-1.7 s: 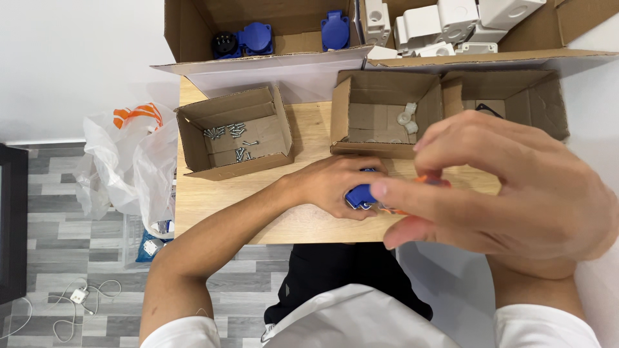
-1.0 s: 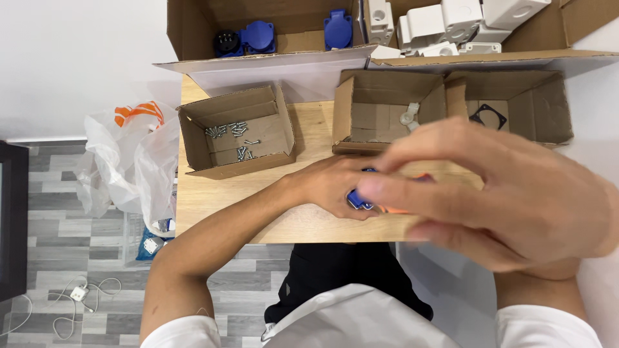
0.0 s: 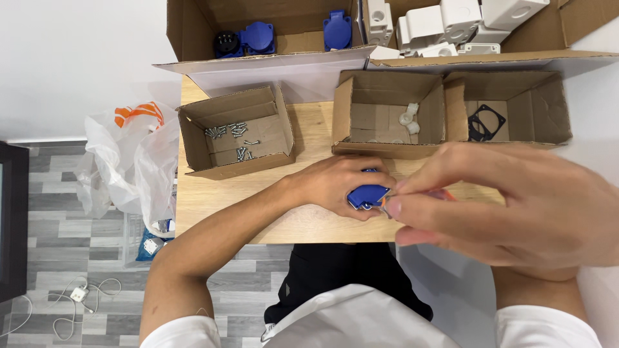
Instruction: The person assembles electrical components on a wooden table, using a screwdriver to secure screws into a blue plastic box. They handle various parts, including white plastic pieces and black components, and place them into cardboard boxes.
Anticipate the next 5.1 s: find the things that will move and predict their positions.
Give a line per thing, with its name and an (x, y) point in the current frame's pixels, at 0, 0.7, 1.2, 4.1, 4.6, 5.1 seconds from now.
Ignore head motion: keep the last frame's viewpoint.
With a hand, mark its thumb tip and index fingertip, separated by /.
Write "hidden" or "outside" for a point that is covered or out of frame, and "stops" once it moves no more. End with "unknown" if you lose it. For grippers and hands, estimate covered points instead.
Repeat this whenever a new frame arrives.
orange-handled screwdriver: (418, 196) (428, 208) (508, 258) hidden (442, 277) (436, 203)
left hand: (380, 218)/(396, 194) (396, 216)/(392, 176) (372, 230)/(395, 176) (297, 296)/(304, 295) (291, 306)/(301, 296) (282, 304)/(293, 302)
right hand: (414, 236)/(399, 218) (414, 224)/(432, 191) (518, 292)/(512, 268) (465, 196)/(474, 198) (473, 279)/(460, 249) (487, 193)/(484, 182)

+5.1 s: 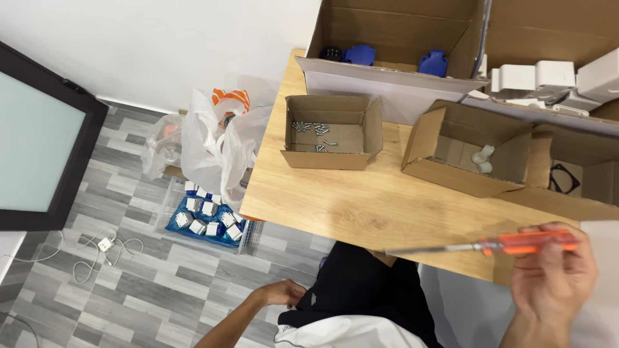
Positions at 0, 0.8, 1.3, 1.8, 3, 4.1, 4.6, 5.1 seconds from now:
orange-handled screwdriver: (493, 246) (433, 207) (439, 205) stops
blue socket with black back: hidden hidden hidden hidden (443, 209) (408, 220) (409, 228) (409, 228)
white plastic mounting box: (600, 77) (600, 77) (600, 77) (600, 77) (600, 77) (600, 77) (594, 81) outside
left hand: (299, 308)/(310, 310) (319, 290)/(321, 291) (394, 262)/(388, 255) (393, 258)/(376, 263) (407, 328)/(418, 309) (423, 247)/(417, 210) (420, 256)/(420, 221) (424, 257)/(423, 221)
right hand: (553, 247)/(551, 236) (463, 236)/(472, 227) (455, 176)/(466, 152) (390, 79)/(403, 43) (424, 238)/(453, 194) outside (604, 80)/(601, 58) (618, 99)/outside

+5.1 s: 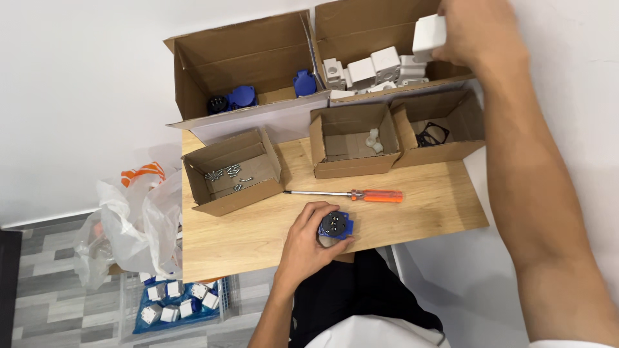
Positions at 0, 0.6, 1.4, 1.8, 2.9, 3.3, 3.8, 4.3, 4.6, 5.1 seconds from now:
blue socket with black back: (335, 225) (370, 304) (357, 241) (351, 226) (352, 216) stops
white plastic mounting box: (429, 37) (305, 212) (279, 232) stops
black square gasket: (433, 134) (433, 134) (433, 134) (433, 133) (400, 184) (362, 239) (358, 230) (360, 218) (355, 211) (353, 211)
left hand: (355, 244)/(342, 214) (376, 342)/(389, 295) (379, 267)/(364, 229) (371, 241)/(355, 214) (363, 238)/(342, 209) (348, 244)/(347, 241) (364, 250)/(363, 249) (352, 229)/(355, 228) (346, 223)/(352, 219) (347, 225)/(350, 222)
right hand: (433, 63)/(449, 28) (319, 241)/(300, 195) (401, 156)/(394, 146) (444, 133)/(449, 124) (425, 200)/(432, 192) (376, 244)/(373, 234) (378, 249)/(375, 253) (378, 229)/(378, 236) (376, 224)/(373, 228) (374, 221)/(370, 225)

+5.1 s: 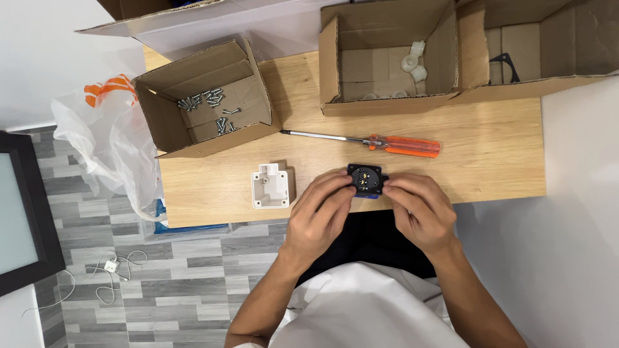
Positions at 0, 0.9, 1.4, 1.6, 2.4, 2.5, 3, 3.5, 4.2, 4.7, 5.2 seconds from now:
blue socket with black back: (366, 180) (367, 186) (371, 191) (372, 189) (371, 180) (371, 180) (371, 180) (373, 184) (375, 191) (376, 193) (371, 186)
black square gasket: (366, 180) (367, 187) (371, 192) (372, 191) (371, 181) (371, 182) (370, 182) (372, 186) (375, 193) (375, 196) (371, 190)
left hand: (356, 193)/(359, 191) (350, 201)/(358, 205) (350, 202)/(360, 210) (371, 213)/(365, 209) (379, 199)/(365, 193) (379, 199)/(365, 192) (364, 201)/(364, 204) (370, 207)/(363, 200) (362, 203)/(366, 184) (362, 192)/(360, 191) (358, 189)/(354, 186)
right hand: (391, 187)/(385, 193) (387, 197)/(376, 210) (393, 200)/(381, 215) (399, 195)/(386, 210) (390, 194)/(383, 201) (391, 193)/(380, 199) (392, 194)/(380, 200) (396, 187)/(390, 172) (390, 184)/(389, 184) (391, 187)/(388, 185) (390, 190)/(390, 174)

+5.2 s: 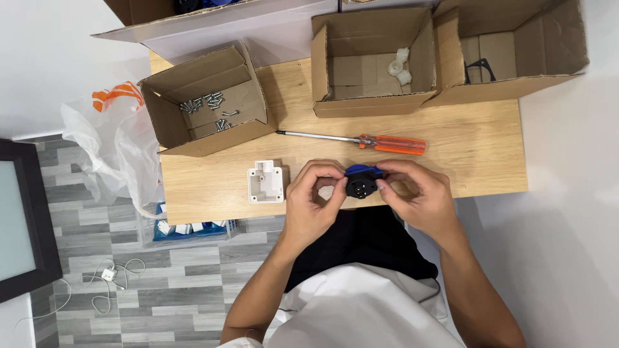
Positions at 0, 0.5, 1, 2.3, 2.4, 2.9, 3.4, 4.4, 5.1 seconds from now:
blue socket with black back: (362, 181) (364, 182) (334, 223) (265, 182) (266, 181) (278, 182) (277, 185) (300, 183) (320, 174)
white plastic mounting box: (266, 183) (266, 183) (266, 183) (281, 180) (282, 179) (292, 174) (292, 189) (312, 193) (327, 191)
round white plastic cap: (396, 69) (396, 69) (396, 69) (396, 69) (396, 69) (396, 69) (396, 69) hidden (381, 163)
left hand: (349, 183)/(345, 181) (361, 198)/(352, 168) (342, 237)/(349, 203) (287, 189)/(253, 156) (288, 188)/(256, 156) (299, 181)/(283, 158) (306, 190)/(286, 161) (323, 192)/(304, 162) (344, 193)/(330, 159)
right hand: (380, 186)/(380, 170) (383, 189)/(383, 173) (366, 217)/(366, 201) (363, 190)/(363, 184) (363, 189)/(362, 184) (356, 192)/(355, 186) (371, 98)/(369, 77) (392, 85)/(367, 88) (385, 180)/(385, 165)

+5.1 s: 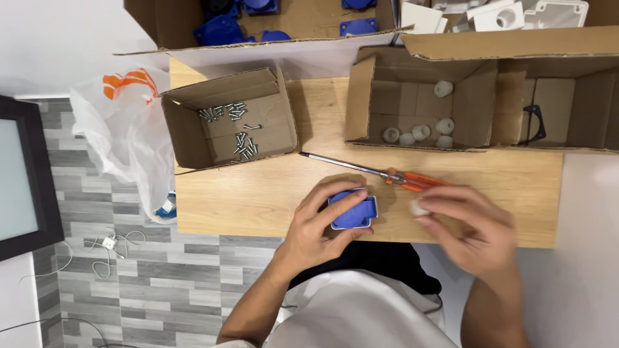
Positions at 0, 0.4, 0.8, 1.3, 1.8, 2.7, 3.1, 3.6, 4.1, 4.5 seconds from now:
blue socket with black back: (352, 210) (352, 214) (355, 216) (354, 214) (356, 214) (354, 223) (366, 230) (346, 204) (342, 200) (342, 200)
white plastic mounting box: (356, 225) (364, 229) (363, 232) (363, 232) (363, 231) (363, 240) (370, 247) (351, 219) (342, 217) (342, 217)
round white plastic cap: (420, 207) (385, 212) (385, 215) (384, 213) (384, 214) (384, 225) hidden hidden hidden hidden
left hand: (375, 232)/(366, 197) (374, 237)/(370, 202) (374, 238)/(371, 207) (374, 237)/(370, 204) (374, 237)/(371, 203) (375, 260)/(370, 218) (376, 260)/(378, 236) (357, 251)/(350, 209) (238, 135)/(255, 102) (229, 127)/(246, 130)
right hand: (420, 223)/(423, 209) (386, 222)/(386, 212) (381, 224)/(384, 211) (387, 225)/(387, 213) (389, 222)/(388, 209) (385, 234)/(390, 232) (406, 224)/(405, 231) (412, 194)/(429, 191) (413, 192)/(425, 187) (411, 191)/(424, 186)

